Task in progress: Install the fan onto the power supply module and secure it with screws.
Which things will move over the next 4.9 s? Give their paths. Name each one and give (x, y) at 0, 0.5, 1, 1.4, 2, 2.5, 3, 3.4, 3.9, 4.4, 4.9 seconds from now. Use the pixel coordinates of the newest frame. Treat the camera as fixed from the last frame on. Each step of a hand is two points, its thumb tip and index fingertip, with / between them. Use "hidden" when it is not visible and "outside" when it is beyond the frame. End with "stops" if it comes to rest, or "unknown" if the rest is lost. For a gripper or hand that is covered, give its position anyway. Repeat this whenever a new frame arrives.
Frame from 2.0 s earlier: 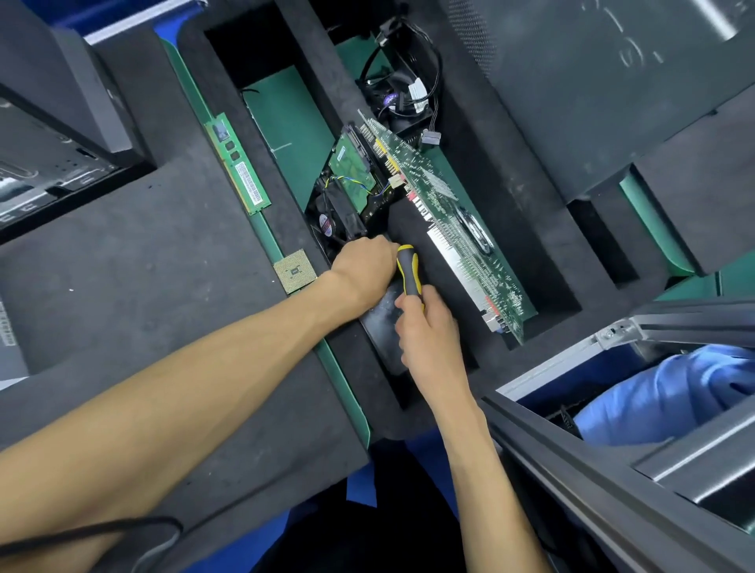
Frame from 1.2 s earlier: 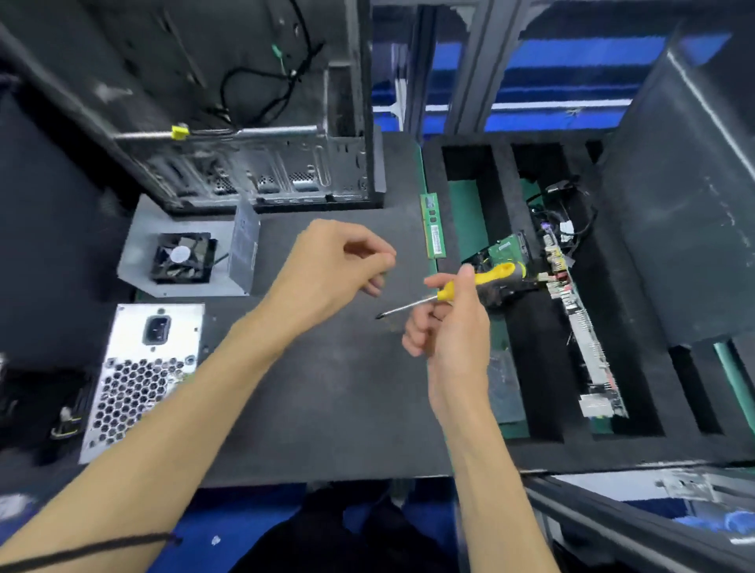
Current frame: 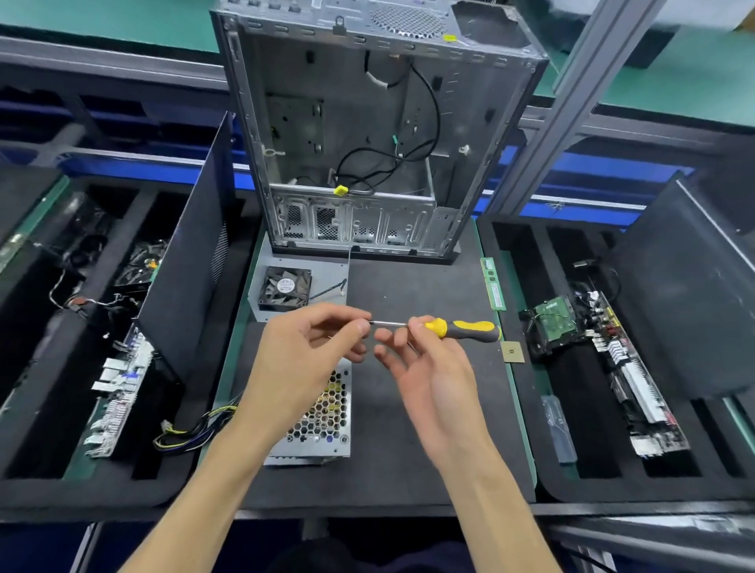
yellow and gray screwdriver: (451, 328) (458, 330) (442, 322) (419, 323) (380, 315) (350, 312) (319, 317) (347, 305) (373, 299) (382, 298) (383, 298)
power supply module with cables: (321, 408) (321, 408) (321, 408) (317, 393) stops
small screw: hidden hidden (355, 341) (343, 356) (317, 360) hidden hidden hidden hidden hidden hidden
left hand: (363, 326)/(368, 319) (372, 327)/(379, 318) (333, 317)/(337, 297) (314, 364)/(290, 335) (311, 369)/(316, 354) (311, 369)/(315, 353) (313, 368)/(317, 353) (312, 369)/(316, 352) (303, 367)/(320, 361) (298, 351)/(326, 358) (306, 353)/(336, 358)
right hand: (407, 319)/(410, 325) (414, 322)/(409, 323) (403, 321)/(400, 329) (382, 336)/(374, 339) (346, 335)/(336, 338) (325, 337)/(324, 341) (313, 343)/(329, 349) (322, 331)/(330, 339) (340, 318)/(349, 332) (349, 313)/(359, 332) (351, 311)/(361, 331)

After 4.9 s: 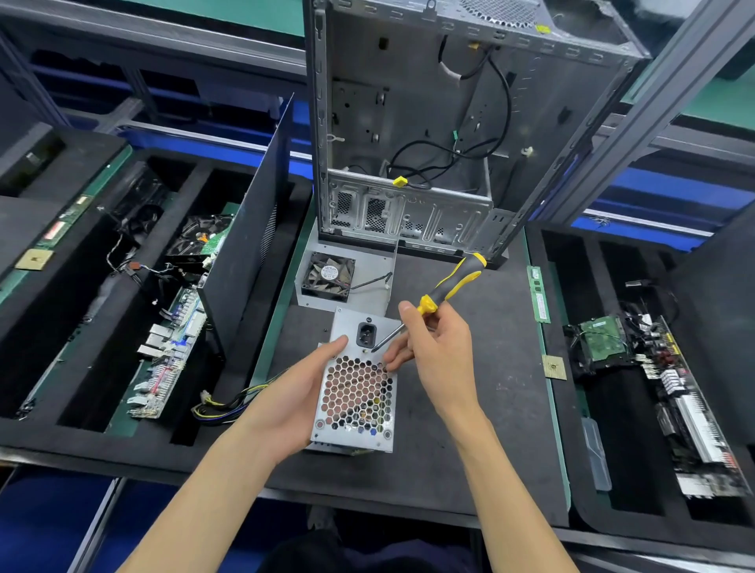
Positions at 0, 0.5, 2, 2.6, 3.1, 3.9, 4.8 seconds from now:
yellow and gray screwdriver: (438, 295) (438, 292) (440, 303) (423, 294) (371, 348) (394, 305) (447, 306)
small screw: hidden hidden hidden hidden hidden (370, 339) (364, 318)
left hand: (355, 342)/(382, 351) (362, 343)/(383, 349) (380, 368)/(359, 345) (372, 370)/(353, 346) (369, 372)/(358, 350) (368, 342)/(374, 348) (357, 326)/(363, 325)
right hand: (403, 305)/(411, 326) (404, 303)/(412, 322) (410, 315)/(416, 335) (410, 316)/(396, 321) (376, 366)/(380, 368) (373, 333)/(372, 332) (415, 295)/(400, 308)

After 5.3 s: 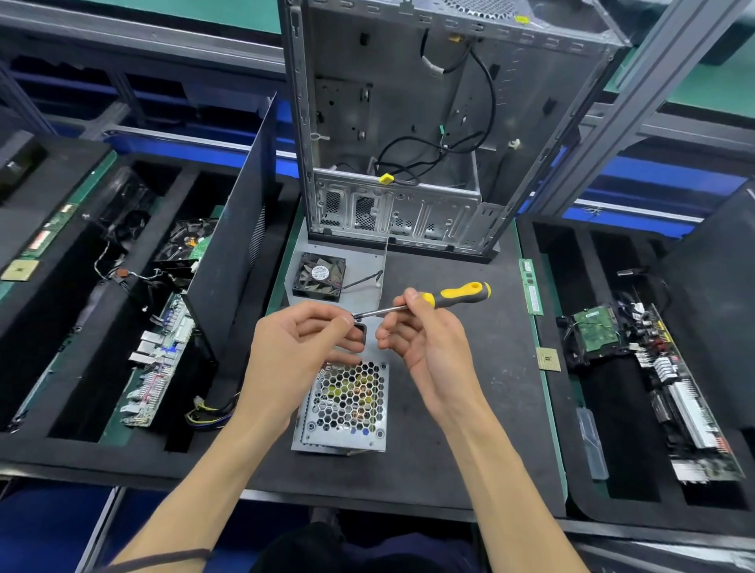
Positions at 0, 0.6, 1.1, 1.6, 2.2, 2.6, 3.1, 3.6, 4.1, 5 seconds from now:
yellow and gray screwdriver: (439, 299) (436, 301) (420, 299) (415, 303) (387, 304) (383, 297) (377, 304) (393, 312) (373, 306) (348, 287)
small screw: (356, 317) (354, 319) (354, 350) (351, 351) (348, 353) hidden hidden hidden hidden hidden
left hand: (346, 319)/(351, 321) (351, 325)/(350, 322) (341, 351)/(347, 347) (339, 356)/(351, 346) (339, 355)/(350, 346) (340, 355)/(350, 344) (339, 353)/(349, 347) (333, 343)/(341, 344) (384, 317)/(376, 283) (358, 300)/(372, 258)
right hand: (405, 291)/(390, 306) (405, 292)/(392, 306) (382, 308)/(376, 323) (374, 308)/(375, 327) (354, 317)/(357, 335) (361, 328)/(354, 329) (346, 332)/(368, 335) (344, 315)/(391, 348) (334, 325)/(376, 351) (350, 330)/(348, 327)

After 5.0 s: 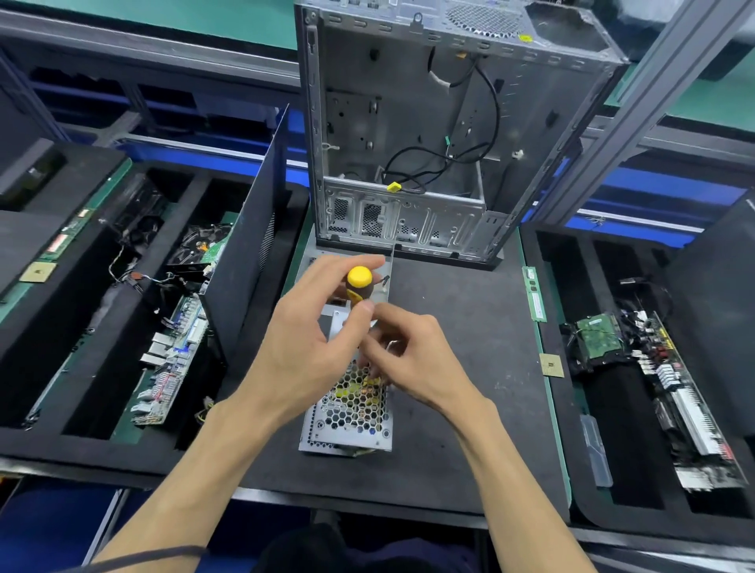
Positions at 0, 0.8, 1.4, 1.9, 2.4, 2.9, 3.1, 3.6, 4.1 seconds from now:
yellow and gray screwdriver: (359, 289) (376, 294) (390, 311) (425, 342) (418, 308) (445, 298) (513, 301) (473, 342) (469, 342)
power supply module with cables: (352, 396) (352, 396) (352, 396) (353, 385) (355, 384) (363, 385) (379, 389) (408, 406) (398, 402)
left hand: (368, 301)/(382, 262) (389, 306)/(396, 260) (365, 296)/(371, 285) (345, 340)/(349, 334) (347, 337)/(350, 330) (356, 337)/(358, 331) (375, 340)/(377, 358) (429, 359)/(436, 371) (360, 394)/(340, 386)
right hand: (359, 331)/(358, 329) (359, 334)/(374, 339) (369, 332)/(378, 331) (380, 333)/(372, 339) (369, 282)/(371, 343) (417, 261)/(394, 324) (479, 274)/(479, 327) (429, 345)/(469, 367) (433, 346)/(460, 366)

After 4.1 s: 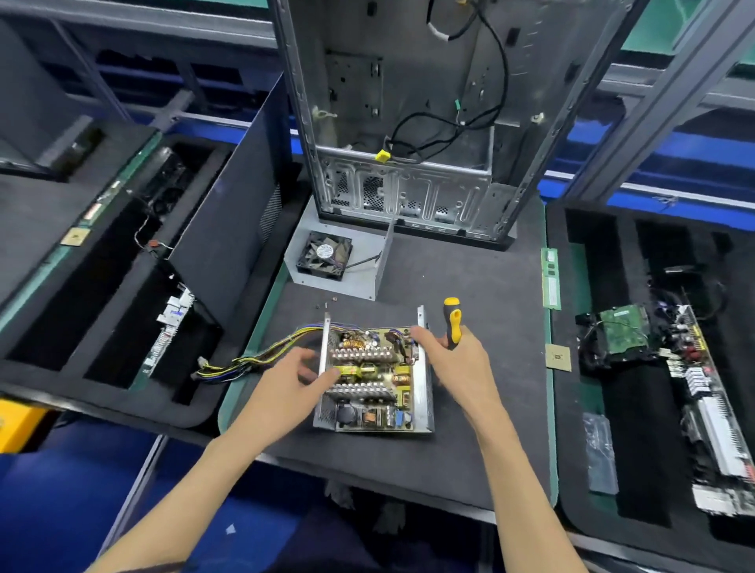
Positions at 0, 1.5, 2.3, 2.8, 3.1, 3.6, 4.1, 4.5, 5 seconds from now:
yellow and gray screwdriver: (453, 325) (447, 343) (451, 336) (481, 341) (480, 343) (486, 327) (455, 292) (412, 290) (410, 296)
power supply module with cables: (375, 379) (377, 396) (378, 389) (402, 387) (401, 386) (403, 387) (400, 394) stops
left hand: (337, 368)/(320, 358) (259, 353)/(260, 355) (274, 334)/(284, 328) (315, 325)/(322, 332) (316, 340)/(343, 317) (340, 348)/(345, 349) (319, 328)/(332, 327) (327, 286)/(337, 278) (350, 269)/(350, 266)
right hand: (413, 326)/(443, 349) (419, 356)/(433, 363) (424, 352)/(438, 360) (450, 355)/(462, 362) (443, 339)/(445, 347) (472, 324)/(453, 349) (456, 299)/(453, 297) (420, 302)/(417, 294) (415, 271)/(413, 270)

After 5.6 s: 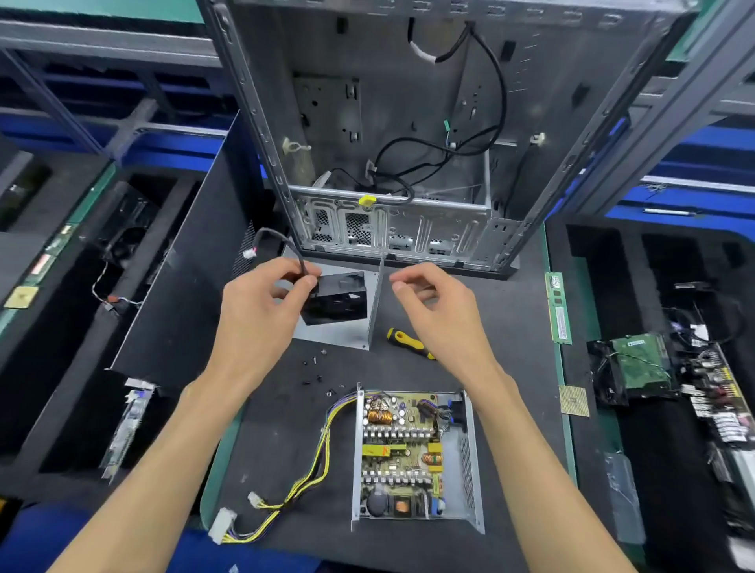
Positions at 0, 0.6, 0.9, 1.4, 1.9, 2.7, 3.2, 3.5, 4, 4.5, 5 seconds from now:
black square cooling fan: (334, 298) (420, 361) (482, 387) (532, 419) (488, 448) (500, 470) (465, 457) (464, 474) (445, 453) (440, 468) (454, 467)
left hand: (307, 279)/(316, 279) (361, 316)/(380, 318) (488, 421)/(464, 347) (541, 442)/(545, 397) (466, 455)/(483, 446) (469, 465)/(482, 449) (430, 451)/(438, 421) (495, 486)/(469, 435) (434, 437)/(448, 427) (440, 447)/(414, 473) (454, 458)/(440, 491)
right hand: (398, 284)/(391, 282) (438, 332)/(428, 319) (466, 376)/(448, 386) (526, 398)/(504, 404) (508, 417)/(489, 406) (542, 455)/(522, 445) (509, 430)/(496, 432) (487, 446)/(490, 446) (468, 448)/(479, 427) (478, 414)/(480, 409) (469, 414)/(467, 413)

